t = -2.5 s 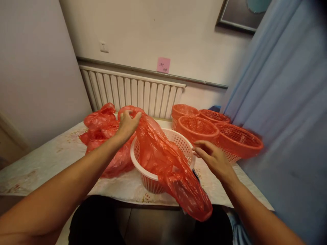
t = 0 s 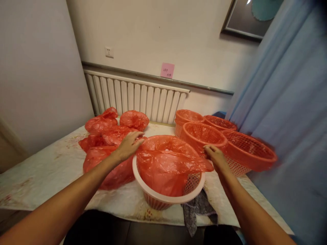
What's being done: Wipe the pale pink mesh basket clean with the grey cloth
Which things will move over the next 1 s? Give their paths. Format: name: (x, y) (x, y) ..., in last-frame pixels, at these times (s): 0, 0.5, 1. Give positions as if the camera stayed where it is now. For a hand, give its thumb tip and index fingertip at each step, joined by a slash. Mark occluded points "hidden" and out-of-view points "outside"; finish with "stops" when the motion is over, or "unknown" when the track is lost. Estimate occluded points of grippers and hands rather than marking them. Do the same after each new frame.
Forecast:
red plastic bag with white stuffing: (167, 165) (167, 167) (168, 174)
left hand: (144, 139)/(146, 135) (139, 166)/(141, 171) (132, 191)/(138, 190)
right hand: (203, 145)/(200, 146) (196, 177)/(190, 162) (201, 209)/(199, 215)

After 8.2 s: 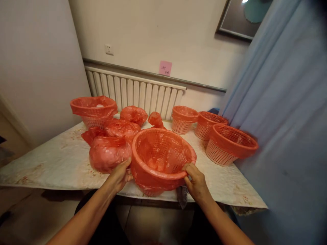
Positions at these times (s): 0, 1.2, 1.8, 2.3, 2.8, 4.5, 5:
pale pink mesh basket: (162, 163) (156, 165) (157, 163) (157, 166) (157, 166) (161, 169) (156, 168)
empty red plastic liner bag: (163, 156) (156, 157) (157, 155) (159, 153) (156, 155) (155, 154) (151, 152)
left hand: (133, 159)/(137, 159) (138, 181)/(151, 166) (158, 188)/(174, 173) (146, 170)/(152, 164) (124, 148)/(128, 149) (130, 143)/(129, 145) (132, 121)/(131, 119)
right hand: (186, 174)/(181, 174) (169, 192)/(171, 178) (180, 183)/(175, 174) (191, 138)/(193, 132) (180, 139)/(178, 144) (173, 131)/(170, 131) (179, 124)/(175, 123)

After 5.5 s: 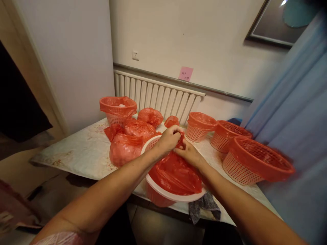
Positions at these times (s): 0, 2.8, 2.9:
pale pink mesh basket: (173, 176) (173, 182) (173, 176)
empty red plastic liner bag: (175, 169) (181, 136) (139, 128)
left hand: (179, 135)/(182, 135) (164, 142)/(168, 142) (140, 130)/(141, 129)
right hand: (176, 151)/(174, 145) (172, 149)/(168, 138) (171, 144)/(171, 135)

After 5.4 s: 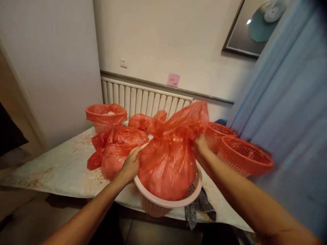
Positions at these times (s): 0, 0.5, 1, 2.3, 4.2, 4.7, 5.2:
red plastic bag with white stuffing: (168, 162) (165, 170) (165, 170) (167, 165) hidden (164, 170) (167, 175)
left hand: (142, 155)/(146, 148) (150, 148)/(153, 144) (152, 142)/(147, 146) (152, 152)/(154, 148) unknown

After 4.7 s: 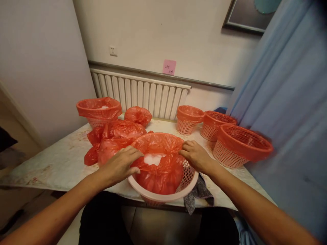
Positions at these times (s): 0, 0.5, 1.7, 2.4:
red plastic bag with white stuffing: (158, 163) (161, 169) (161, 170) (161, 172)
left hand: (141, 169)/(145, 160) (139, 169)/(142, 171) (127, 188)/(133, 188) (122, 171)/(126, 172)
right hand: (182, 157)/(178, 157) (206, 177)/(204, 182) unknown

